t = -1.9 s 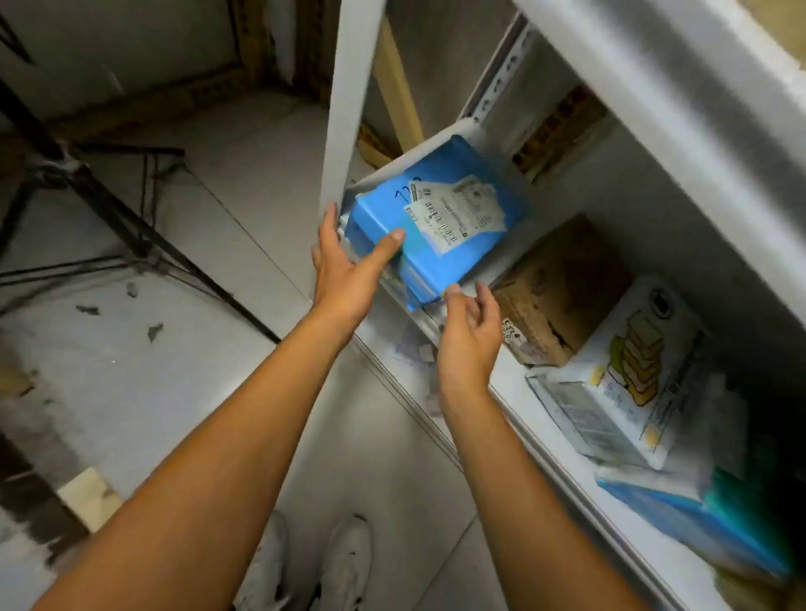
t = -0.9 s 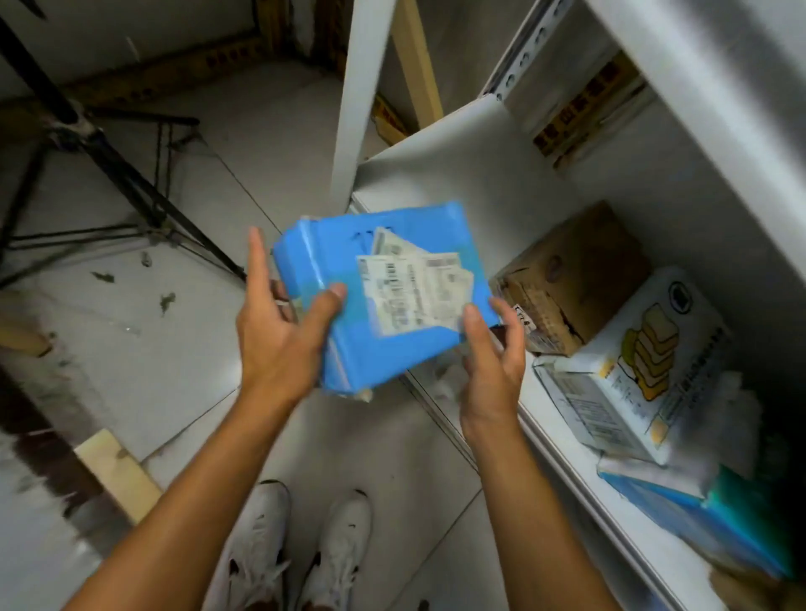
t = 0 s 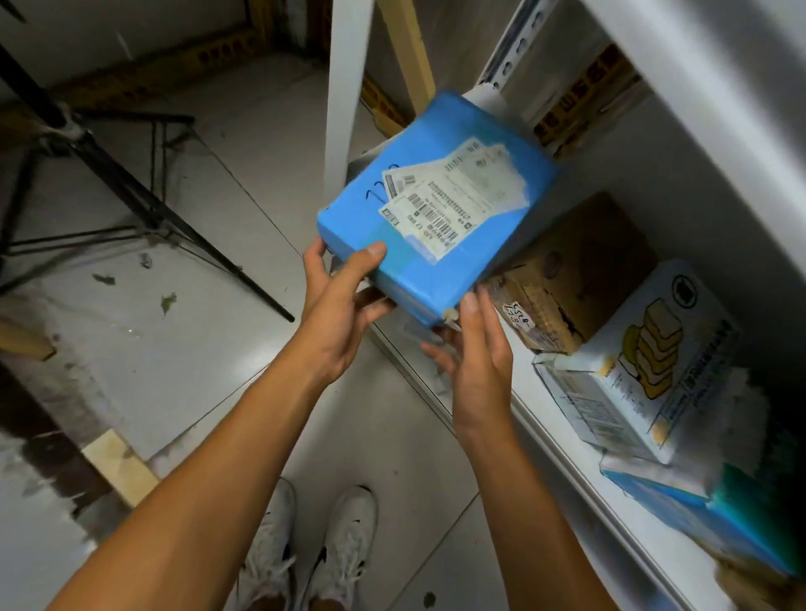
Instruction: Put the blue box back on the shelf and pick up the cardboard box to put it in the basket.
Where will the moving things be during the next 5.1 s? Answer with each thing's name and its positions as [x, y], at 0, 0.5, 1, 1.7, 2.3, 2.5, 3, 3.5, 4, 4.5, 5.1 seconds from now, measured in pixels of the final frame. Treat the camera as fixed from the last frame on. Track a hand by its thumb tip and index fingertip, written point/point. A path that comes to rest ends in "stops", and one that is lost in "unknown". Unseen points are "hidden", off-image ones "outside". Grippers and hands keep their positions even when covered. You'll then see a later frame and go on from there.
blue box with shipping labels: [436, 208] [433, 175] [433, 193] [433, 193] [433, 193] [433, 193] [433, 193] [433, 193] [433, 193] [433, 193] hidden
brown cardboard box with handwritten label: [573, 271] [573, 271] [597, 284] [584, 331] [562, 421] [558, 443] [467, 468] [412, 591] outside hidden hidden
left hand: [383, 254]/[351, 235] [407, 213]/[373, 218] [573, 291]/[512, 269] [540, 332]/[516, 310] [519, 471]/[500, 414] [530, 560]/[491, 443] [430, 439]/[421, 375] [367, 547]/[339, 440] outside unknown
right hand: [462, 292]/[468, 275] [440, 343]/[446, 319] [476, 414]/[476, 399] [519, 421]/[521, 409] [543, 417]/[503, 392] [565, 439]/[513, 401] [509, 464]/[461, 438] [446, 574]/[444, 482] outside unknown

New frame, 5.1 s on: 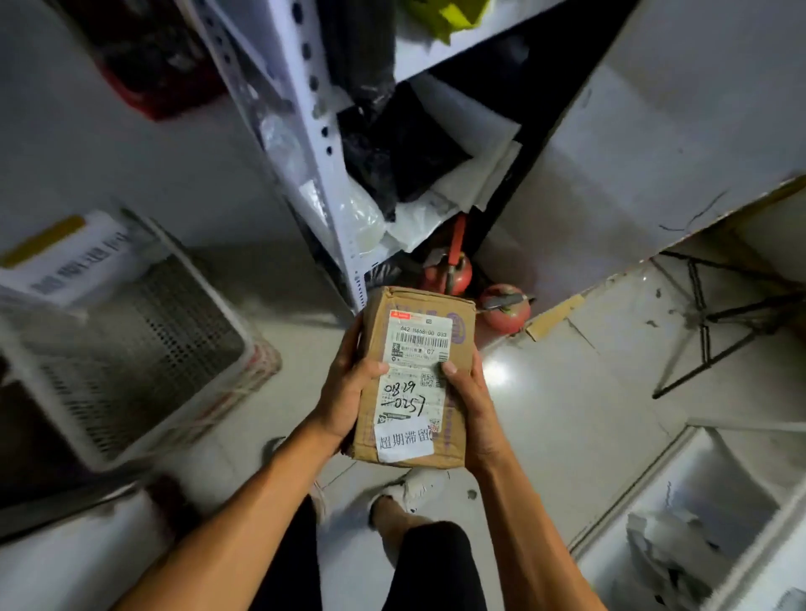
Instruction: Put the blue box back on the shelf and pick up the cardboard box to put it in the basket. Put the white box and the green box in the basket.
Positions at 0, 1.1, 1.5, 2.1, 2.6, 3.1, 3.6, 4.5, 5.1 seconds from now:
brown cardboard box with handwritten label: [413, 378] outside [15, 282] [81, 305] [72, 306] [74, 310] [74, 310] hidden hidden
left hand: [390, 367]/[382, 318] outside outside/[35, 301] [93, 327]/[97, 333] [86, 331]/[90, 331] [84, 338]/[75, 333] [62, 409]/[58, 405] outside outside
right hand: [438, 365]/[445, 333] outside/[23, 298] [34, 270]/[50, 260] [84, 299]/[102, 283] [105, 312]/[94, 306] [126, 321]/[121, 320] [101, 368]/[102, 364] outside outside

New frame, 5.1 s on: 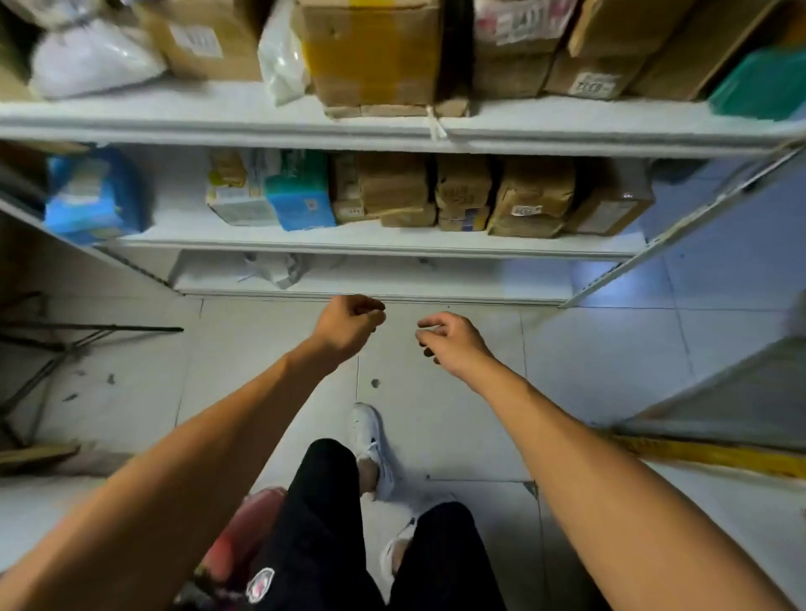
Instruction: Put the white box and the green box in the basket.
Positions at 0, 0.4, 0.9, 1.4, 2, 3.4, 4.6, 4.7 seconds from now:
white box with toast picture: [239, 186] [239, 186] [239, 186] [227, 169] [191, 271] [159, 245] [158, 208] [158, 208]
green and blue wipes box: [300, 189] [300, 189] [300, 189] [300, 189] [300, 189] [300, 189] [274, 199] [269, 225]
left hand: [381, 318]/[384, 313] [304, 273]/[306, 267] [252, 248]/[238, 232] [264, 192]/[232, 185] [174, 304]/[225, 286] [186, 279]/[150, 280] [238, 253]/[235, 251] [234, 249]/[247, 252]
right hand: [416, 331]/[415, 325] [324, 283]/[320, 278] [282, 253]/[277, 247] [282, 275]/[272, 270] [243, 256]/[266, 258] [197, 255]/[220, 234] [268, 219]/[302, 195] [279, 240]/[303, 227]

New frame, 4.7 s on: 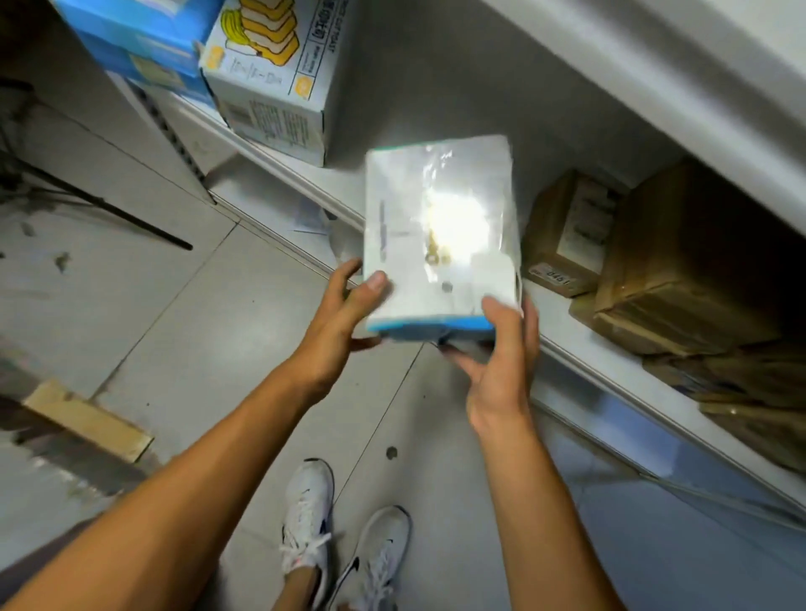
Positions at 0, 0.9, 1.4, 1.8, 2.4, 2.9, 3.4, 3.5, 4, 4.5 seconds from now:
green and blue wipes box: [443, 239] [439, 384] [425, 395] [423, 412] [411, 386] [391, 412] [394, 432] [392, 436] [399, 449] [428, 443]
left hand: [392, 278]/[383, 264] [416, 458]/[428, 329] [371, 433]/[399, 337] [352, 429]/[394, 360] [388, 371]/[389, 371] [350, 380]/[354, 362] [400, 422]/[375, 416] [406, 422]/[371, 412] [400, 472]/[377, 394] [393, 517]/[390, 377]
right hand: [479, 305]/[503, 281] [512, 384]/[460, 369] [520, 391]/[470, 402] [496, 425]/[450, 413] [450, 470]/[472, 362] [454, 424]/[444, 413] [417, 427]/[423, 399] [420, 432]/[425, 418] [420, 446]/[423, 418] [481, 408]/[466, 423]

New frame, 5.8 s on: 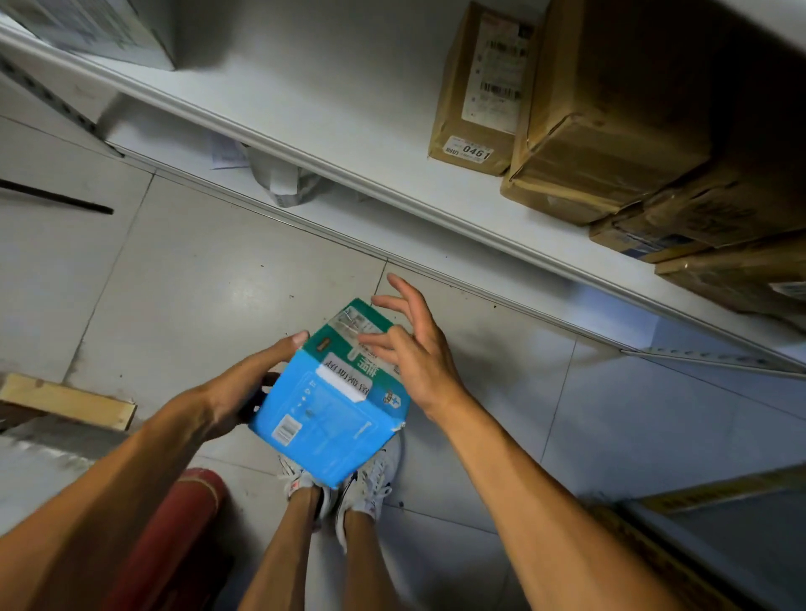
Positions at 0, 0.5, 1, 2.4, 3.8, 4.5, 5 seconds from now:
green and blue wipes box: [334, 393] [369, 379] [409, 371] outside outside outside outside
left hand: [303, 339]/[312, 360] [327, 385]/[332, 368] [371, 413]/[371, 348] outside outside outside outside
right hand: [381, 325]/[383, 275] [424, 334]/[440, 307] [466, 360]/[453, 363] outside outside outside outside

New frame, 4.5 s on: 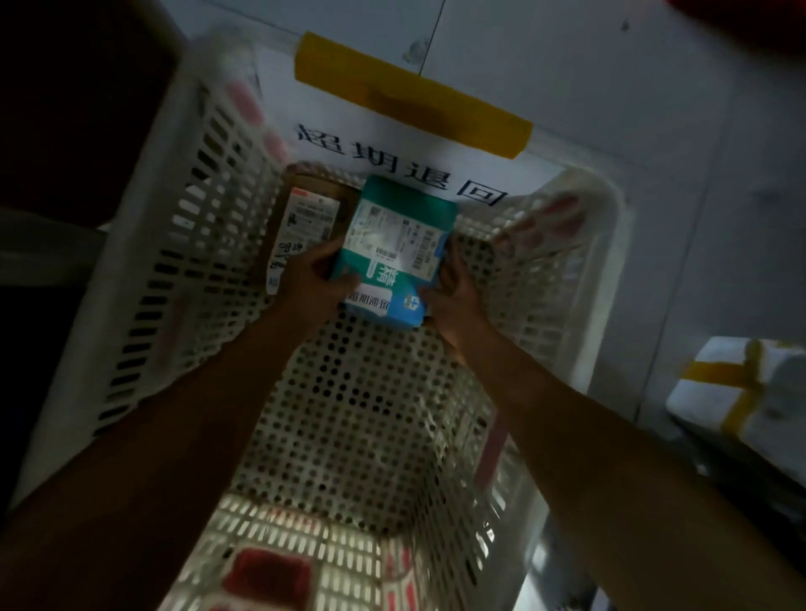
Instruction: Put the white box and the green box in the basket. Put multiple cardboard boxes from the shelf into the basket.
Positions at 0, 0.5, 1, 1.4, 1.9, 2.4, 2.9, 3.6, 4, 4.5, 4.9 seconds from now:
left hand: [352, 282]/[346, 245] [346, 304]/[343, 285] outside outside unknown
right hand: [415, 295]/[442, 247] [426, 310]/[433, 290] outside outside unknown

